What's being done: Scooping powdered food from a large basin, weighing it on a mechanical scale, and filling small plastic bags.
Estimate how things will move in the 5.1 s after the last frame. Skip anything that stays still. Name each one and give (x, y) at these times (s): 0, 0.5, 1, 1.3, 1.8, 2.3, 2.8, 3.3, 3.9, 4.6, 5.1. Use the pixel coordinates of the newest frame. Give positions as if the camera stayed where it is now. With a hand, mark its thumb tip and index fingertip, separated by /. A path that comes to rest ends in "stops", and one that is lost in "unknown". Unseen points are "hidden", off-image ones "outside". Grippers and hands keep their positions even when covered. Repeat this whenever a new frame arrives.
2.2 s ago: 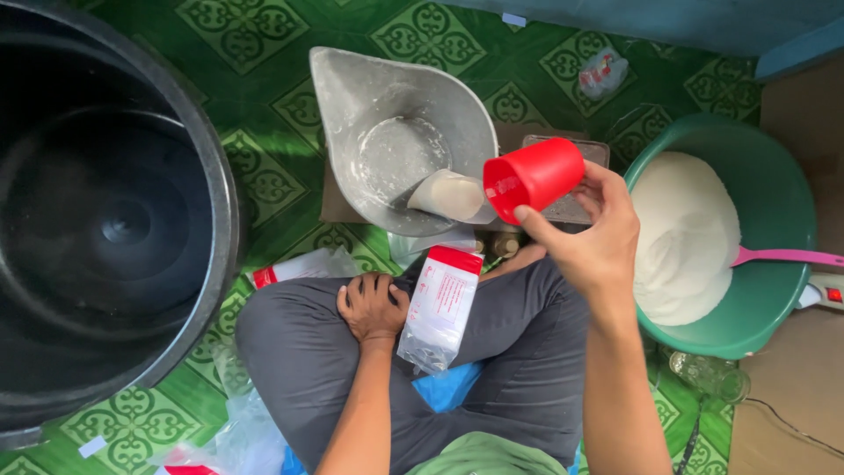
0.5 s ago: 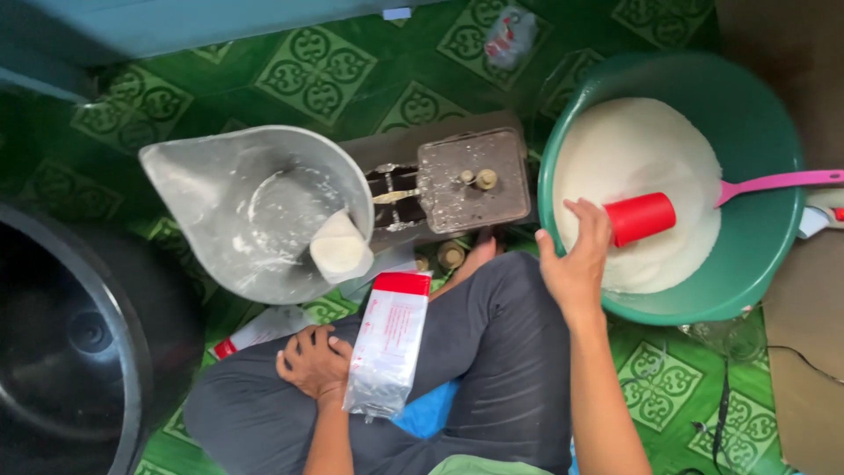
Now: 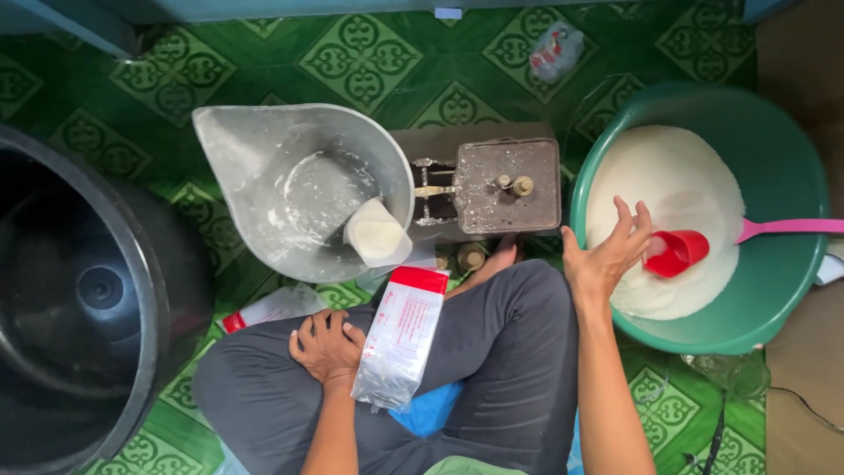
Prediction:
small clear bag of white powder: (377, 234) (377, 234) (377, 234) (377, 234) (377, 234) (377, 234) (377, 234) (377, 234) (377, 234) (377, 234) (354, 226)
right hand: (564, 232)/(616, 200) (564, 238)/(606, 210) (492, 245)/(505, 222) (471, 242)/(471, 232) (475, 242)/(476, 230) (476, 241)/(477, 231) (477, 240)/(479, 229) (466, 238)/(492, 235) (548, 203)/(562, 179) (405, 236)/(415, 216) (368, 214)/(364, 211)

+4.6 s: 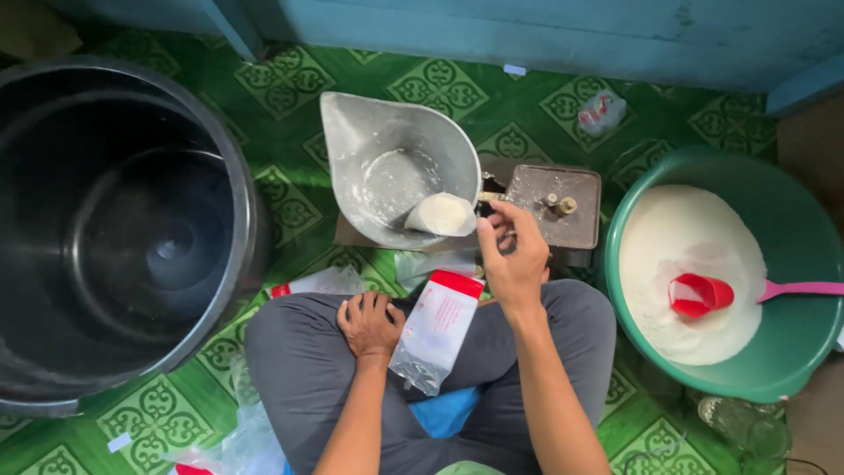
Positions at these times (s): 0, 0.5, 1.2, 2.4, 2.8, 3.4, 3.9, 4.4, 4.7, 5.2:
small clear bag of white powder: (442, 215) (428, 212) (417, 197) (339, 424) (289, 385) (282, 382) (284, 379) stops
left hand: (390, 304)/(389, 302) (389, 305)/(389, 299) (386, 301)/(386, 306) (368, 429)/(356, 392) (325, 377)/(306, 354) (319, 380)/(297, 349) (320, 366)/(302, 344) stops
right hand: (480, 220)/(491, 204) (453, 197)/(450, 193) (434, 184)/(429, 175) (457, 347)/(446, 339) (517, 251)/(518, 239) (491, 223)/(535, 175) (493, 221)/(540, 174) (494, 220)/(546, 179) (570, 203)/(599, 186) (542, 209)/(548, 195)

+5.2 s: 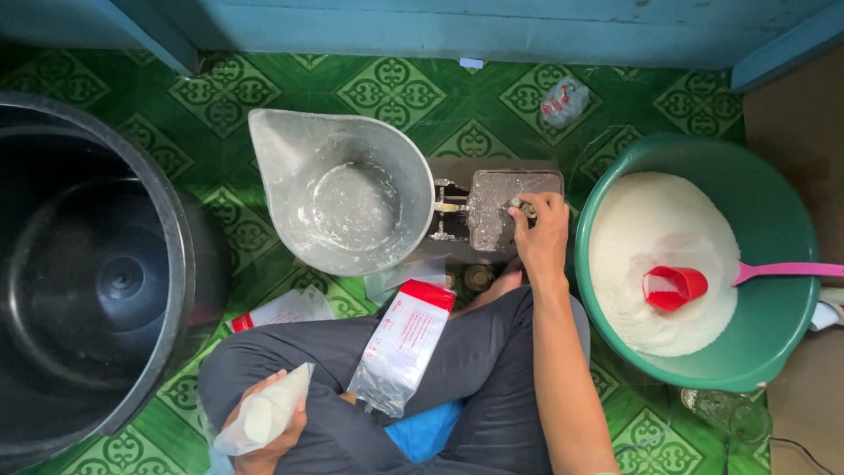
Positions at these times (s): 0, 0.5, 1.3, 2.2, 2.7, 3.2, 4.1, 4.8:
pair of small brass weights: (522, 207) (489, 261) (425, 268) (425, 267) (424, 264) (427, 256) stops
right hand: (514, 213)/(519, 198) (476, 261)/(477, 247) (426, 273)/(422, 260) (424, 269)/(421, 258) (424, 269)/(420, 257) (427, 261)/(422, 247) stops

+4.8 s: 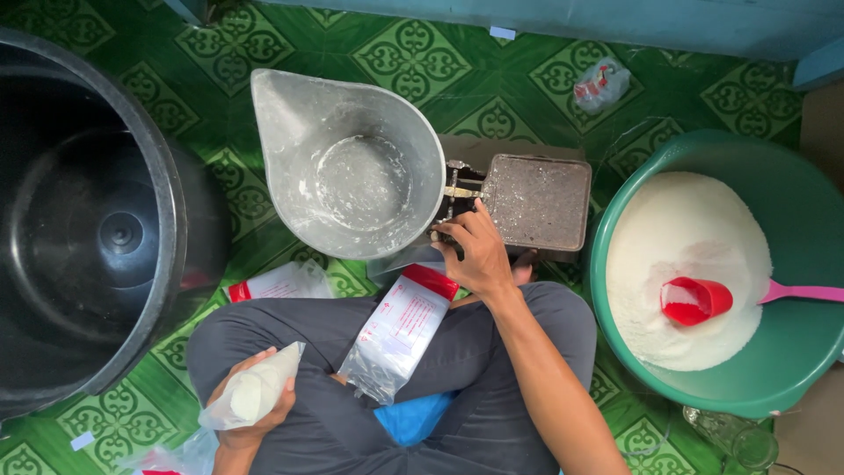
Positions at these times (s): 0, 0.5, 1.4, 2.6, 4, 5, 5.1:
small clear bag of white powder: (253, 391) (253, 390) (253, 389) (249, 396) (268, 383) (425, 200) (425, 204)
pair of small brass weights: (440, 237) (441, 238) (441, 239) (547, 201) (551, 213) stops
left hand: (288, 375)/(266, 354) (290, 375)/(268, 354) (289, 374)/(268, 353) (254, 364)/(285, 373) (307, 361)/(276, 338) (424, 219)/(407, 182) (421, 226)/(407, 182)
right hand: (440, 243)/(438, 228) (441, 243)/(438, 228) (441, 245)/(438, 230) (539, 207)/(544, 193) (544, 203)/(579, 169) (534, 200)/(551, 180) (534, 199)/(551, 179)

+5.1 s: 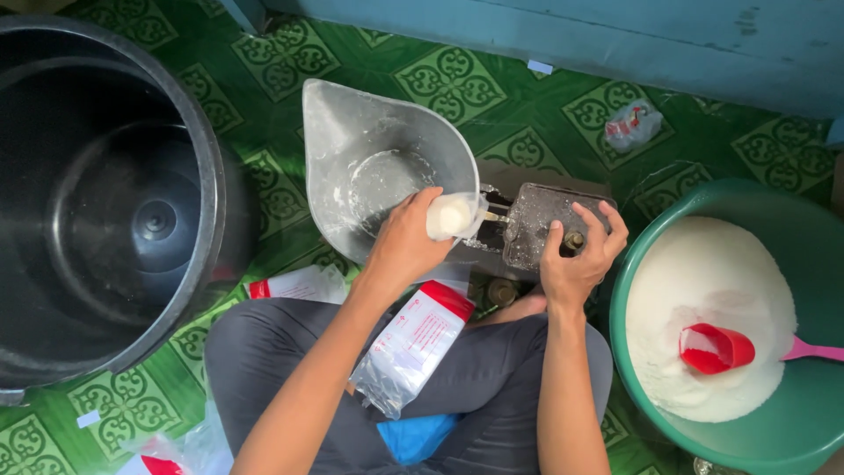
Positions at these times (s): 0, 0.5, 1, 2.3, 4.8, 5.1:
red plastic cup: (716, 348) (716, 348) (716, 348) hidden (785, 369) (736, 355)
small clear bag of white powder: (454, 215) (435, 221) stops
left hand: (448, 235)/(438, 192) (425, 276)/(421, 195) (398, 271)/(410, 198) (332, 443)/(315, 408) unknown
right hand: (558, 222)/(575, 204) (556, 221)/(573, 203) (553, 222)/(572, 204) (549, 230)/(565, 209) (827, 391)/(827, 376) (776, 383)/(768, 361)

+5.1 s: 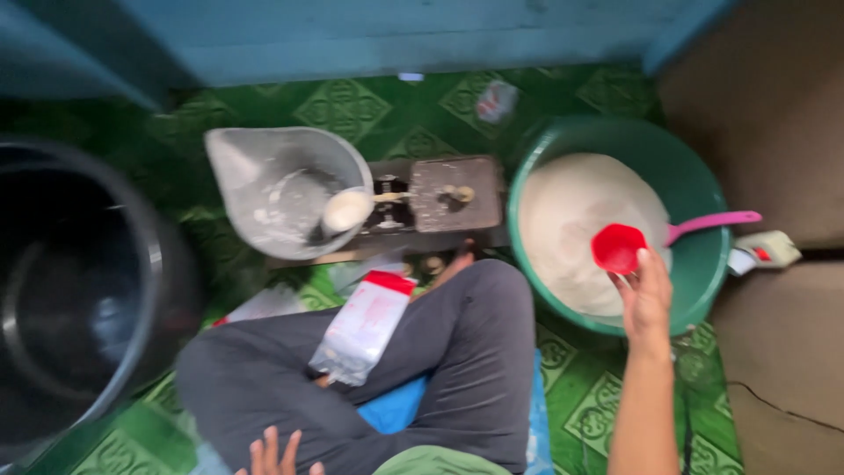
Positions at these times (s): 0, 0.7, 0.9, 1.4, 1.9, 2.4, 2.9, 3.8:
red plastic cup: (618, 248) (577, 227) (510, 224) (388, 195) (355, 185) (357, 184) (370, 186) (351, 183)
left hand: (318, 460)/(297, 430) (315, 445)/(294, 420) (296, 425)/(280, 406) (318, 273)/(303, 250) (349, 247)/(325, 214) (353, 239)/(334, 214) (345, 229)/(349, 223) (350, 234)/(352, 226)
right hand: (645, 257)/(640, 244) (595, 243)/(594, 223) (529, 236)/(537, 205) (388, 215)/(403, 165) (365, 221)/(353, 168) (363, 219)/(356, 167) (367, 212)/(381, 161) (361, 218)/(352, 164)

